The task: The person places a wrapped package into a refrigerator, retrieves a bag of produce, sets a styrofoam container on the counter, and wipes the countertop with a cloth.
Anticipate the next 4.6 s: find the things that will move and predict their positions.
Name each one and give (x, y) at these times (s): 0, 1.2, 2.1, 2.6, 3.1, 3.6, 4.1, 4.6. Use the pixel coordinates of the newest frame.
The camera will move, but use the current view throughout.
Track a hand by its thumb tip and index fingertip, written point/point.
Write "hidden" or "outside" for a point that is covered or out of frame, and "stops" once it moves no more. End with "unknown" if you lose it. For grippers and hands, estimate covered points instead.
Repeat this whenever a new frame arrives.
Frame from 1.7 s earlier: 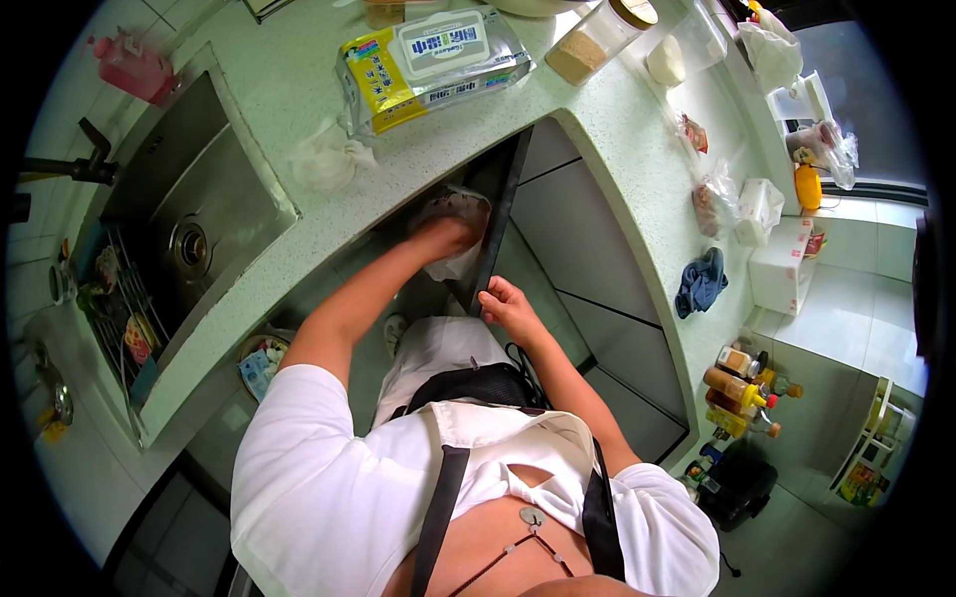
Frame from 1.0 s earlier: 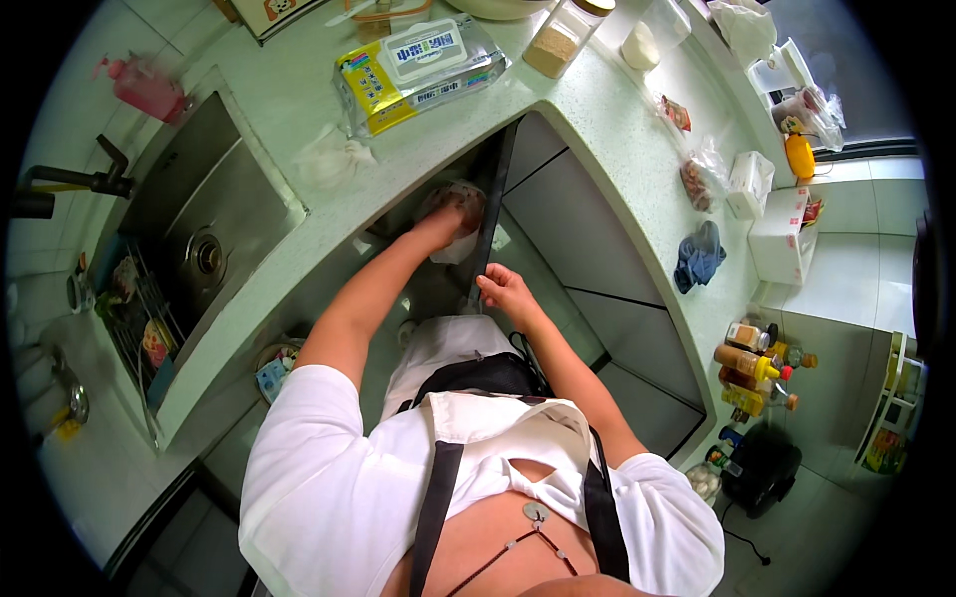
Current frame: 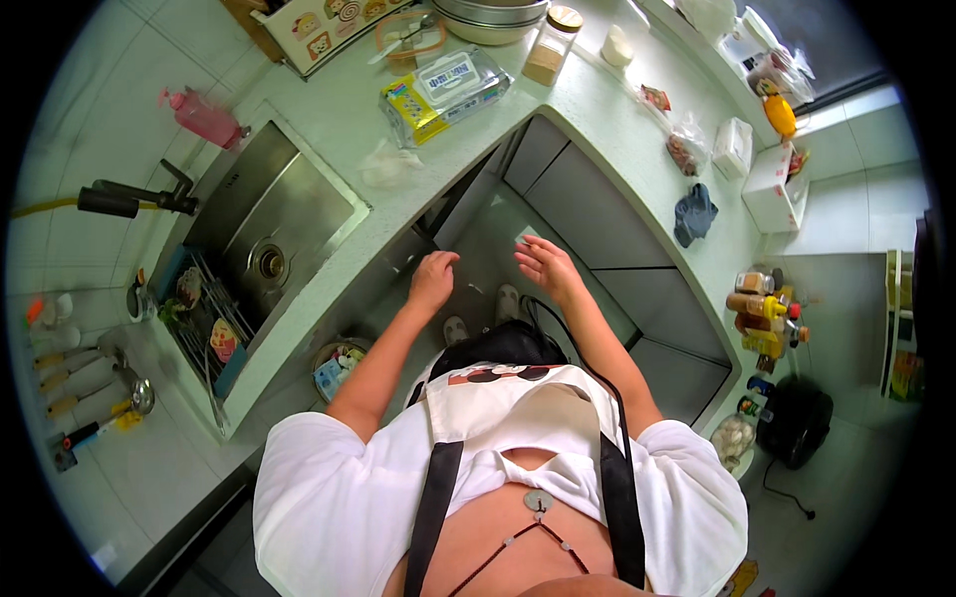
white tissue pack: (732, 146) (732, 146) (732, 146) (730, 143) (732, 116) (594, 88) (602, 85) (602, 85)
clear bag of reddish produce: (686, 148) (686, 148) (686, 148) (686, 148) (686, 148) (686, 148) (689, 151) (649, 135)
blue cloth: (693, 215) (693, 215) (693, 215) (693, 215) (693, 215) (693, 215) (689, 217) (723, 256)
left hand: (448, 268)/(454, 257) (561, 227)/(556, 217) (638, 148)/(639, 145) (633, 156)/(633, 151) (596, 155)/(592, 152) (582, 119)/(568, 93) (676, 157)/(686, 133) (636, 137)/(649, 129)
right hand: (534, 246)/(526, 238) (649, 237)/(641, 231) (736, 217)/(737, 215) (708, 160)/(741, 162) (712, 144)/(730, 134) (633, 147)/(629, 131) (679, 238)/(693, 213) (734, 254)/(739, 245)

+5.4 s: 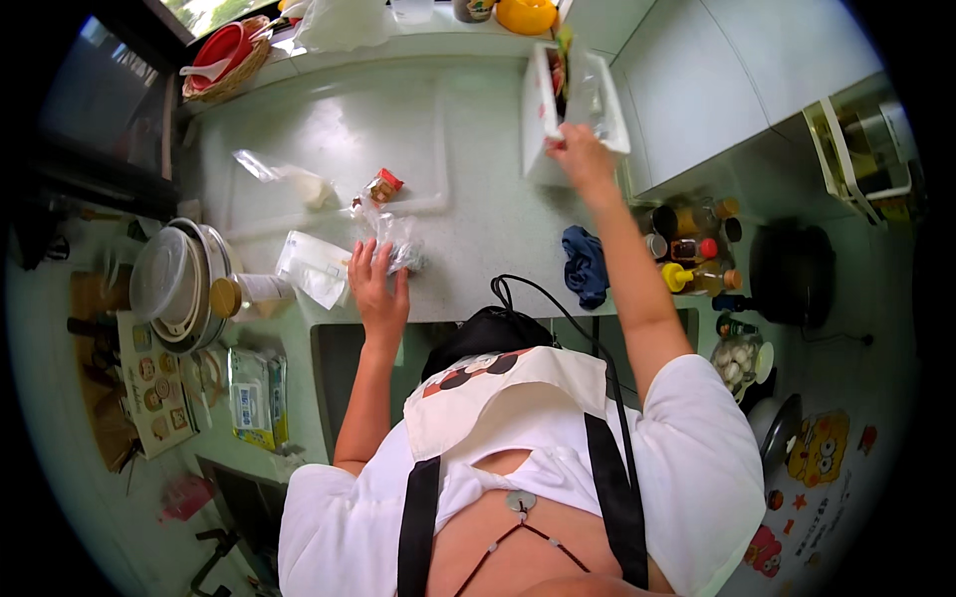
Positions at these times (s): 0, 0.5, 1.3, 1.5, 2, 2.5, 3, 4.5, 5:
blue cloth: (584, 266) (584, 266) (571, 266) (572, 253) (566, 117) (548, 139) (556, 102) (703, 72) (656, 126)
white styrofoam box with packets: (574, 113) (516, 190) (507, 195) (503, 198) (497, 197) (484, 171) (484, 173) (499, 166) (497, 165)
left hand: (400, 272)/(389, 247) (424, 263)/(423, 237) (474, 234)/(450, 191) (472, 241)/(452, 196) (464, 246)/(446, 201) (454, 220)/(433, 179) (461, 221)/(435, 184) (467, 209)/(449, 168) (467, 208)/(450, 167)
right hand: (548, 149)/(561, 141) (489, 283)/(488, 254) (580, 264)/(578, 248) (584, 235)/(583, 226) (586, 156)/(589, 143) (537, 173)/(539, 151) (556, 104)/(556, 93) (694, 109)/(697, 96) (663, 137)/(669, 129)

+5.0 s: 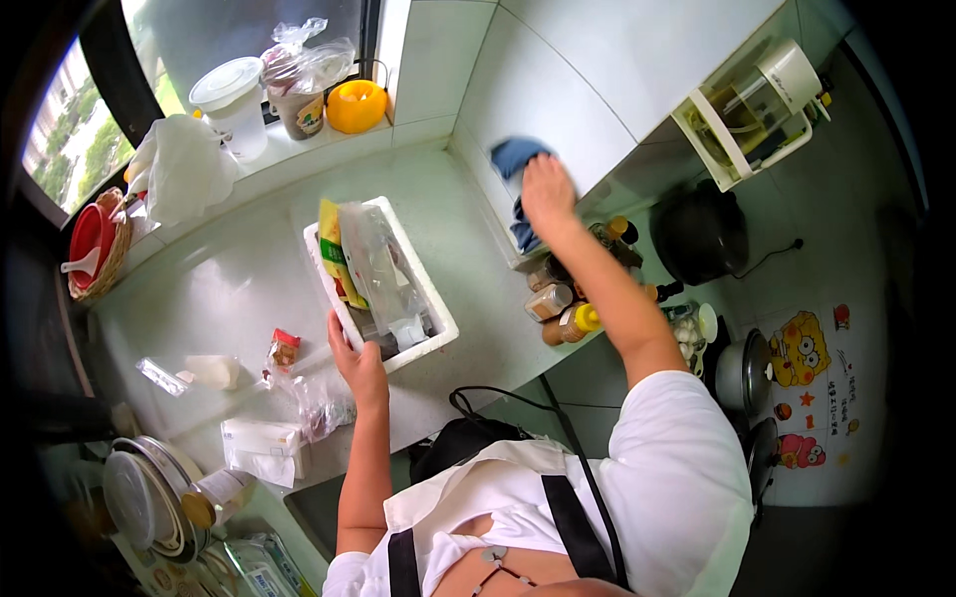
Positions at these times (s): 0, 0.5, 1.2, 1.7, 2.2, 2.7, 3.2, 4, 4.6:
blue cloth: (520, 176) (536, 145) (542, 180) (534, 174) (546, 44) (498, 186) (533, 205) (526, 163) (531, 208)
white styrofoam box with packets: (381, 285) (382, 282) (385, 279) (385, 278) (386, 277) (376, 266) stops
left hand: (370, 345)/(338, 309) (371, 339)/(336, 304) (373, 337)/(339, 302) (374, 338)/(340, 304) (374, 335)/(341, 299) (367, 322)/(335, 288) stops
right hand: (530, 184)/(534, 172) (542, 181)/(547, 167) (550, 183)/(553, 169) (547, 191)/(548, 171) (551, 78)/(552, 53) (504, 186)/(508, 179) (540, 211)/(540, 200) (540, 188)/(541, 182) (546, 218)/(545, 208)

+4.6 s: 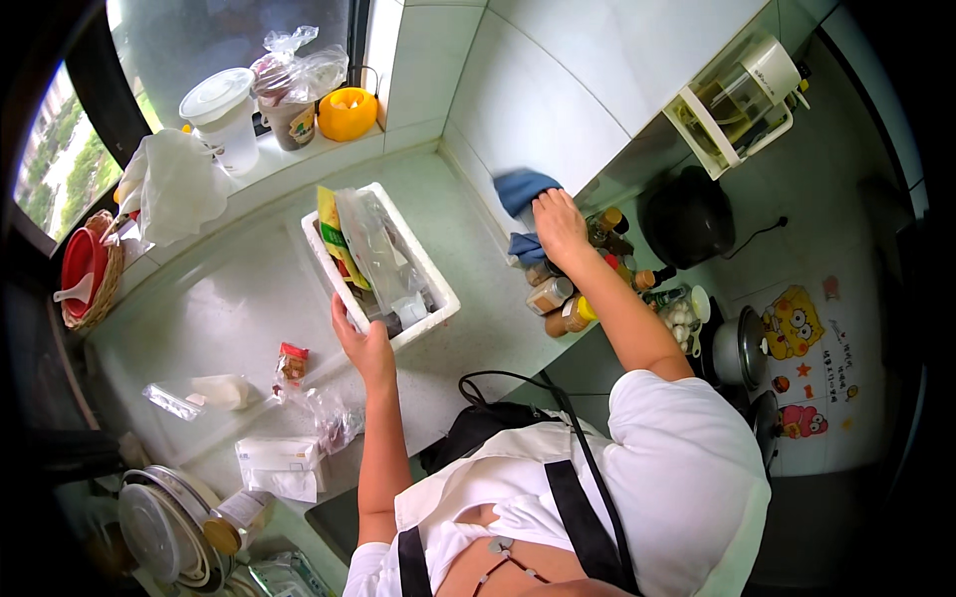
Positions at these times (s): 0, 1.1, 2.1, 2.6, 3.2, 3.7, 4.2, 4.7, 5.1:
blue cloth: (524, 200) (514, 169) (546, 205) (530, 222) (534, 206) (533, 209) (529, 200) (530, 213) (530, 202)
right hand: (539, 208)/(537, 199) (526, 188)/(527, 179) (554, 160)/(554, 146) (547, 214)/(545, 202) (554, 206)/(552, 189) (553, 209)/(551, 194) (547, 200)/(548, 193) (555, 208)/(554, 198) (555, 202)/(555, 196)

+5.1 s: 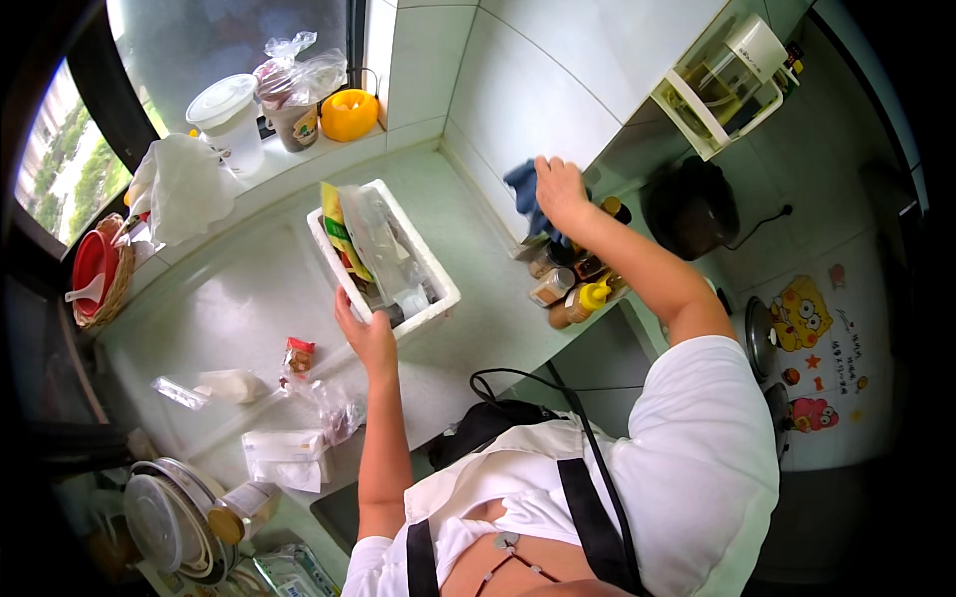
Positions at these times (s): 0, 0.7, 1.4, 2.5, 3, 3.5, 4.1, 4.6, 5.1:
blue cloth: (526, 191) (532, 202) (512, 140) (455, 180) (494, 225) (534, 120) (470, 7) (441, 120) outside
white styrofoam box with packets: (382, 264) (387, 263) (381, 263) (379, 267) (384, 261) (384, 250) (373, 247) (369, 240) (362, 241)
left hand: (375, 315)/(342, 287) (379, 311)/(347, 283) (371, 314)/(340, 286) (373, 329)/(341, 299) (371, 317)/(341, 289) (369, 302)/(341, 274) (365, 306)/(333, 277) (356, 293)/(329, 266) (349, 294)/(321, 269)
right hand: (550, 190)/(551, 184) (551, 189)/(550, 179) (527, 127)/(524, 109) (447, 161)/(447, 150) (492, 218)/(492, 214) (541, 83)/(542, 77) outside (448, 99)/(442, 94) outside

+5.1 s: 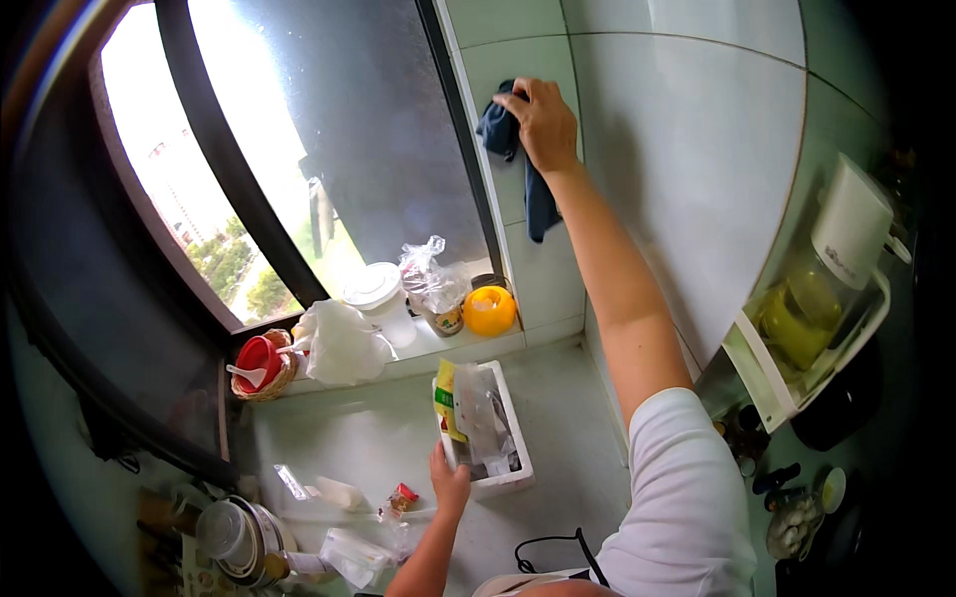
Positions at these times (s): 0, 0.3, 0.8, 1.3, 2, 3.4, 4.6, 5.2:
blue cloth: (515, 146) (479, 100) (514, 249) (534, 342) (532, 333) (517, 359) (576, 362) (596, 415)
right hand: (518, 105)/(500, 98) (480, 86)/(475, 59) (524, 258)/(514, 242) (539, 348)/(535, 331) (531, 344)/(533, 324) (513, 364)/(503, 357) (572, 350)/(577, 341) (599, 392)/(602, 385)

